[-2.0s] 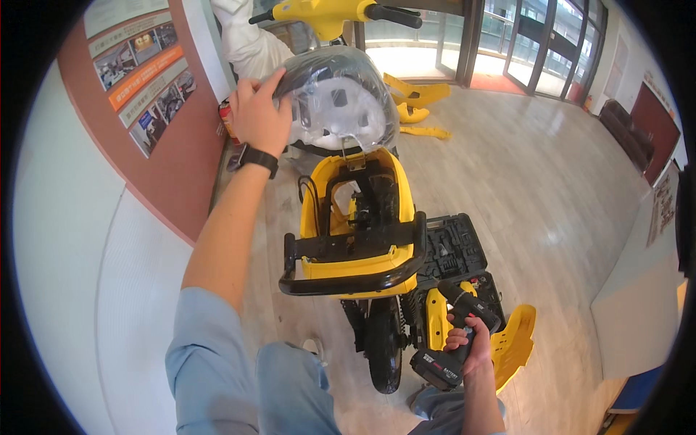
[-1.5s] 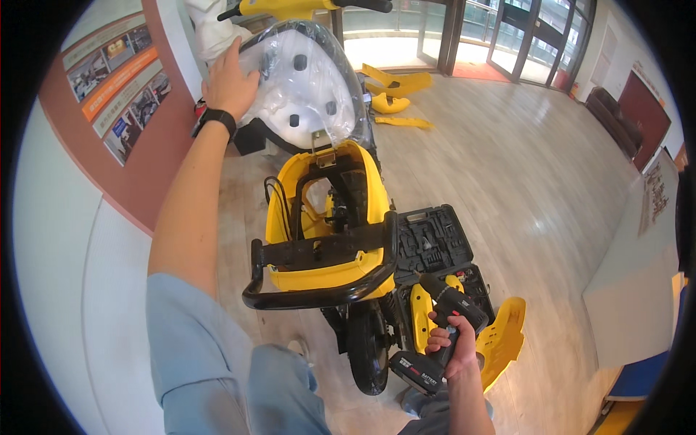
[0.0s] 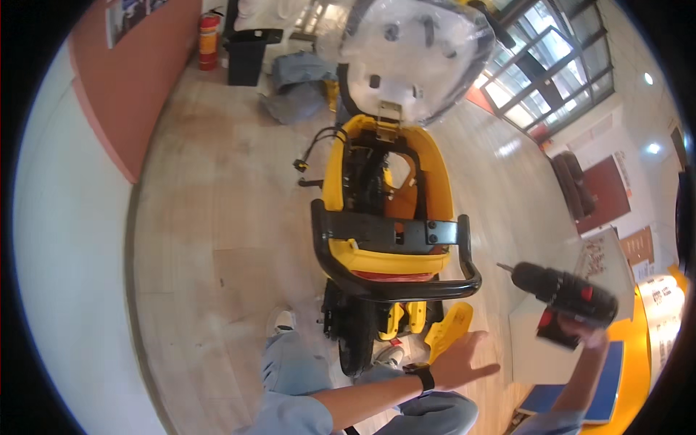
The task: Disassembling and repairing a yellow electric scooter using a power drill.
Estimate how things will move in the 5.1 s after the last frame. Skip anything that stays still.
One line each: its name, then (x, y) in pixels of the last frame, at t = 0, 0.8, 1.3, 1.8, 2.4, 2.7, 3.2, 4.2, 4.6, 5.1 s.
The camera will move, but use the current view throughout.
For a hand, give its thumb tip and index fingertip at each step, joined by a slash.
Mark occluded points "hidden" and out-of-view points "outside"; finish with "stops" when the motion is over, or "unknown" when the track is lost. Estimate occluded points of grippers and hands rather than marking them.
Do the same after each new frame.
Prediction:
black cordless power drill: (568, 302) (506, 191) (496, 186) (491, 180) (519, 168) (562, 200) (524, 345) (486, 329) (473, 330) (463, 329)
metal screwdriver bit: (503, 266) (434, 223) (433, 225) (432, 224) (453, 205) (463, 197) (566, 282) (468, 285) (455, 291) (472, 319)
left hand: (497, 371)/(487, 342) (428, 381)/(422, 377) (423, 383)/(419, 379) (422, 382)/(419, 380) (423, 381)/(419, 379) (426, 371)/(422, 373) (459, 353)/(454, 350) (458, 311)/(464, 312) (468, 286)/(488, 304) (475, 339)/(470, 337)
right hand: (559, 330)/(559, 305) (512, 214)/(510, 201) (509, 210)/(509, 197) (510, 209)/(507, 204) (537, 200)/(536, 195) (570, 239)/(562, 221) (534, 348)/(532, 332) (477, 345)/(467, 326) (463, 337)/(474, 324) (463, 343)/(478, 327)

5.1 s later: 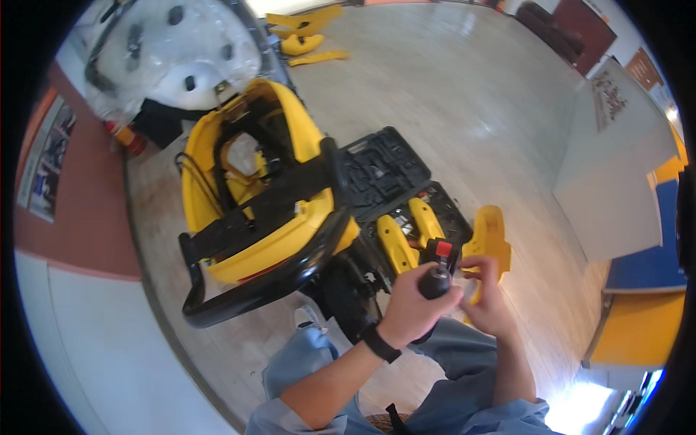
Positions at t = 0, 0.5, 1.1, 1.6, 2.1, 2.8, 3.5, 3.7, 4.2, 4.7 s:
black cordless power drill: (433, 285) (412, 286) (428, 314) (417, 314) (414, 309) (407, 311) (402, 309) (404, 310) (423, 316) (455, 323)
metal screwdriver bit: (443, 264) (444, 277) (445, 294) (436, 298) (433, 293) (442, 289) (432, 275) (433, 276) (489, 251) (469, 218)
left hand: (457, 292)/(449, 291) (451, 310)/(445, 290) (441, 334)/(436, 325) (433, 332)/(423, 327) (435, 331)/(431, 315) (427, 330)/(417, 324) (423, 327)/(415, 320) (426, 323)/(416, 320) (439, 333)/(430, 331) (463, 343)/(458, 339)
right hand: (459, 290)/(470, 262) (429, 300)/(444, 286) (441, 326)/(438, 294) (434, 308)/(432, 299) (429, 320)/(422, 292) (440, 298)/(439, 287) (422, 280)/(433, 268) (425, 278)/(434, 268) (491, 251)/(485, 256) (510, 261)/(509, 273)

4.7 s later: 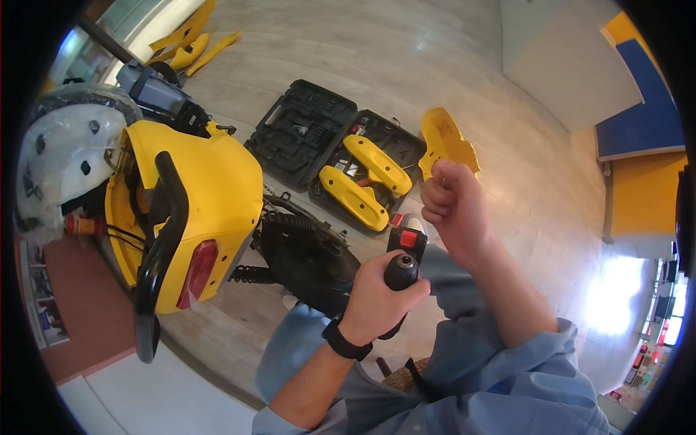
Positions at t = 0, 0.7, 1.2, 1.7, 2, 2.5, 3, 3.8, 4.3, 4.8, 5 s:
black cordless power drill: (402, 264) (365, 228) (357, 213) (356, 224) (355, 229) (351, 227) (367, 236) (375, 251) stops
yellow oblong plastic cover: (377, 164) (377, 164) (369, 156) (368, 157) (374, 155) (388, 144) (415, 147) (417, 182) (405, 179) (397, 168) (397, 168)
metal screwdriver bit: (397, 131) (390, 114) hidden hidden hidden hidden hidden hidden hidden hidden hidden
left hand: (421, 285)/(414, 283) (377, 249)/(366, 253) (355, 225)/(348, 233) (361, 240)/(354, 245) (361, 246)/(354, 253) (367, 239)/(358, 237) (382, 249)/(374, 244) (398, 264)/(391, 262) stops
right hand: (443, 166)/(448, 181) (390, 120)/(396, 122) (378, 178)/(387, 157) (376, 181)/(383, 158) (380, 171)/(390, 152) (399, 156)/(408, 144) (432, 143)/(430, 146) (433, 168)/(422, 175) (413, 165)/(416, 173) (351, 211)/(362, 194) (347, 211)/(357, 192)

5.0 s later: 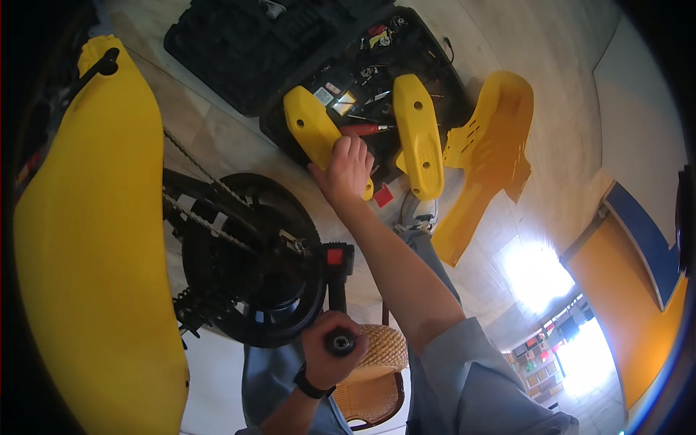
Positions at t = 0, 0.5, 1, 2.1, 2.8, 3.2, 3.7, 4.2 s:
black cordless power drill: (338, 299) (339, 301) (339, 304) (341, 305) (339, 300) (343, 298) (339, 315) (323, 306)
yellow oblong plastic cover: (323, 139) (317, 146) (410, 142) (333, 169) (326, 158) (327, 160) stops
left hand: (360, 338)/(354, 335) (363, 336)/(358, 333) (369, 337)/(362, 336) (374, 340)/(366, 337) (371, 335)/(363, 332) (377, 334)/(368, 330) (365, 348)/(358, 341) (355, 362)/(342, 356)
right hand: (313, 164)/(337, 143) (325, 164)/(336, 143) (415, 158)/(431, 143) (340, 179)/(355, 160) (341, 167)/(352, 155) (352, 183)/(363, 180) (271, 75)/(272, 72) (223, 19)/(227, 20)

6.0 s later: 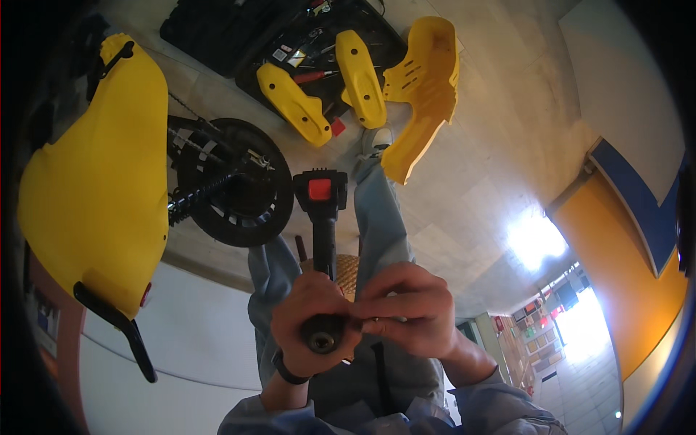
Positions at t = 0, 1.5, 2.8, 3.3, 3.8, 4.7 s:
black cordless power drill: (323, 261) (309, 254) (307, 279) (305, 283) (307, 280) (288, 243)
metal screwdriver bit: (364, 323) (325, 143) (235, 33) (222, 36) (222, 36) (271, 39)
left hand: (361, 322)/(347, 306) (331, 284)/(326, 277) (326, 310)/(321, 303) (322, 310)/(316, 307) (327, 306)/(322, 302) (305, 276)/(298, 270)
right hand: (367, 324)/(360, 310) (331, 148)/(332, 150) (232, 38)/(237, 40) (269, 116)/(271, 115) (240, 59)/(243, 53) (268, 42)/(272, 37)

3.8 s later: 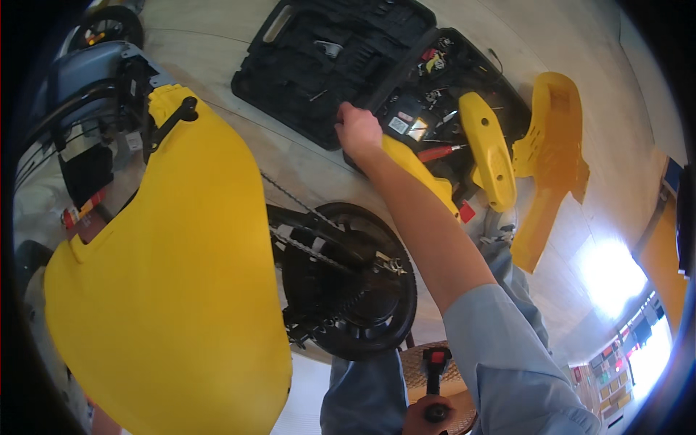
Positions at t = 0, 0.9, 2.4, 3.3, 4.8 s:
black cordless power drill: (435, 386) (428, 361) outside (409, 422) outside
metal screwdriver bit: (318, 96) (389, 104) outside outside outside
left hand: (454, 412)/(449, 408) (444, 393)/(438, 388) outside/(428, 433) (445, 430)/(436, 420) outside/(425, 428)
right hand: (344, 127)/(346, 119) (387, 109)/(389, 102) outside outside outside

